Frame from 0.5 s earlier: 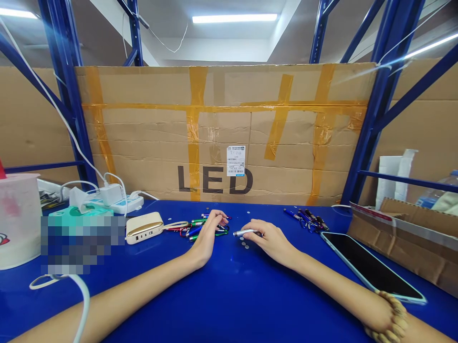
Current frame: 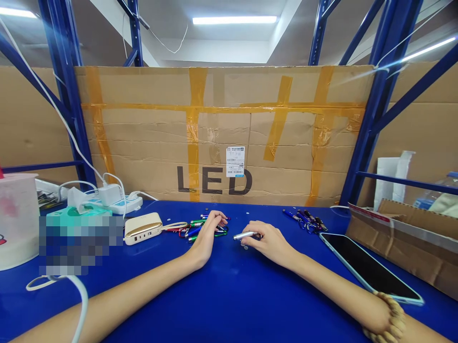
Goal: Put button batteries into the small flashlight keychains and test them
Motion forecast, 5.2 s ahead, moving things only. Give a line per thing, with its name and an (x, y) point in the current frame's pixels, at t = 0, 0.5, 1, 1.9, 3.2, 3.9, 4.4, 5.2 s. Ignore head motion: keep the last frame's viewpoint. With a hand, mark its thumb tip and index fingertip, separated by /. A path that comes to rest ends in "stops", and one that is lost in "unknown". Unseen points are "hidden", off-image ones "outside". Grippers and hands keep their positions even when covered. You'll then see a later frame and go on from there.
silver flashlight keychain: (244, 235) (242, 234) (251, 226) (268, 205) (287, 217) stops
green flashlight keychain: (218, 233) (218, 233) (218, 233) (218, 233) (223, 235) (228, 237) (233, 244) (235, 246)
left hand: (219, 215)/(225, 220) (219, 214)/(226, 220) (219, 214)/(225, 219) (220, 214)/(226, 219) (215, 236)/(223, 231) (218, 241)/(229, 234) (234, 247)/(242, 243) (236, 241)/(234, 236)
right hand: (239, 237)/(241, 243) (243, 229)/(240, 240) (256, 222)/(251, 224) (273, 208)/(269, 208) (252, 228)/(247, 225) (251, 228)/(246, 227) (243, 238)/(240, 241) (241, 247)/(240, 246)

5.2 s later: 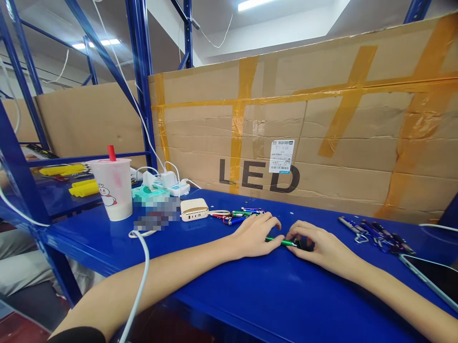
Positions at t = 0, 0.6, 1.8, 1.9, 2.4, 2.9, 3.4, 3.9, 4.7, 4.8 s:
green flashlight keychain: (282, 242) (283, 238) (289, 234) (290, 236) (293, 236) (295, 234) stops
left hand: (284, 238)/(281, 232) (279, 241)/(275, 236) (280, 232)/(275, 233) (284, 235)/(277, 236) (287, 240)/(287, 236) (267, 210)/(269, 209) (261, 206)/(264, 210) stops
right hand: (289, 245)/(287, 244) (292, 243)/(288, 239) (285, 235)/(273, 231) (287, 233)/(274, 234) (286, 237)/(279, 239) (286, 233)/(279, 234) stops

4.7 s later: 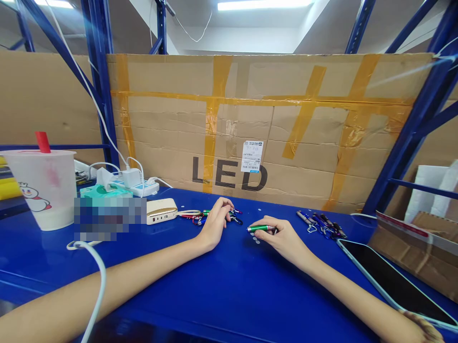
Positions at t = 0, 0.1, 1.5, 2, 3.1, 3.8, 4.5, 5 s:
green flashlight keychain: (260, 228) (259, 228) (257, 231) (256, 229) (264, 216) (284, 220) hidden hidden
black flashlight keychain: (233, 218) (233, 218) (233, 218) (233, 218) (233, 218) (230, 221) (235, 226) (246, 226)
left hand: (229, 204)/(232, 208) (229, 205)/(232, 208) (230, 207)/(234, 211) (230, 207)/(234, 211) (227, 207)/(229, 209) (228, 221)/(229, 224) (233, 228)/(240, 231) (233, 226)/(242, 231)
right hand: (251, 230)/(246, 230) (251, 230)/(245, 229) (248, 232)/(245, 233) (250, 229)/(244, 230) (269, 219)/(264, 215) (280, 219)/(277, 217) (289, 223)/(297, 227) (292, 221)/(297, 224)

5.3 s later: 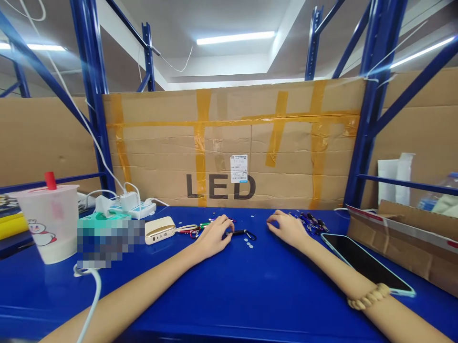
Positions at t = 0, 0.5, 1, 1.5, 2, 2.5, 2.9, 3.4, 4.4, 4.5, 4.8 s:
black flashlight keychain: (238, 232) (239, 233) (240, 236) (244, 238) (244, 230) (244, 232) (245, 234) (246, 237) stops
left hand: (230, 233)/(233, 231) (232, 232)/(230, 232) (236, 239)/(234, 237) (239, 241)/(240, 235) (239, 235)/(238, 237) (239, 236)/(240, 236) (239, 237)/(239, 237) (243, 241)/(239, 242) (232, 219)/(238, 226) (229, 216)/(235, 226) (226, 214)/(232, 223)
right hand: (271, 223)/(268, 224) (254, 234)/(248, 229) (253, 233)/(245, 231) (249, 241)/(248, 240) (249, 231)/(246, 229) (249, 232)/(242, 228) (247, 237)/(242, 235) (245, 232)/(251, 248) (244, 233)/(243, 243) (244, 235)/(242, 243) (243, 239)/(241, 244)

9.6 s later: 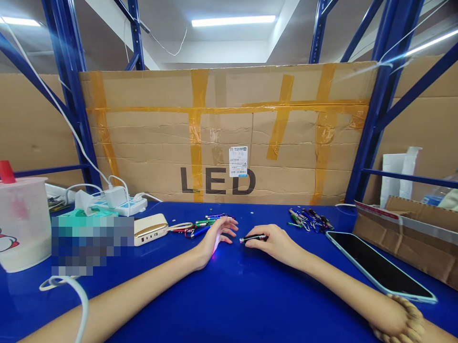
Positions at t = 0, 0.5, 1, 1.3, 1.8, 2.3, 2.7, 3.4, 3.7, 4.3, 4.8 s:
black flashlight keychain: (253, 238) (251, 237) (249, 231) (256, 223) (260, 226) (261, 227) (262, 228) (277, 223) (286, 220) stops
left hand: (227, 215)/(237, 224) (228, 215)/(237, 224) (226, 214)/(234, 221) (226, 213)/(230, 220) (244, 244)/(244, 247) (238, 246)/(229, 253) (237, 247)/(228, 255) (235, 252)/(229, 256) (235, 250)/(229, 256) (247, 275)/(237, 275) (239, 267)/(230, 271)
right hand: (244, 241)/(242, 242) (245, 241)/(239, 239) (250, 226)/(243, 232) (255, 225)/(251, 223) (265, 230)/(258, 224) (264, 231)/(260, 227) (264, 232)/(260, 227) (277, 222)/(277, 221) (281, 218)/(278, 220) (217, 227)/(208, 218) (221, 224)/(209, 224)

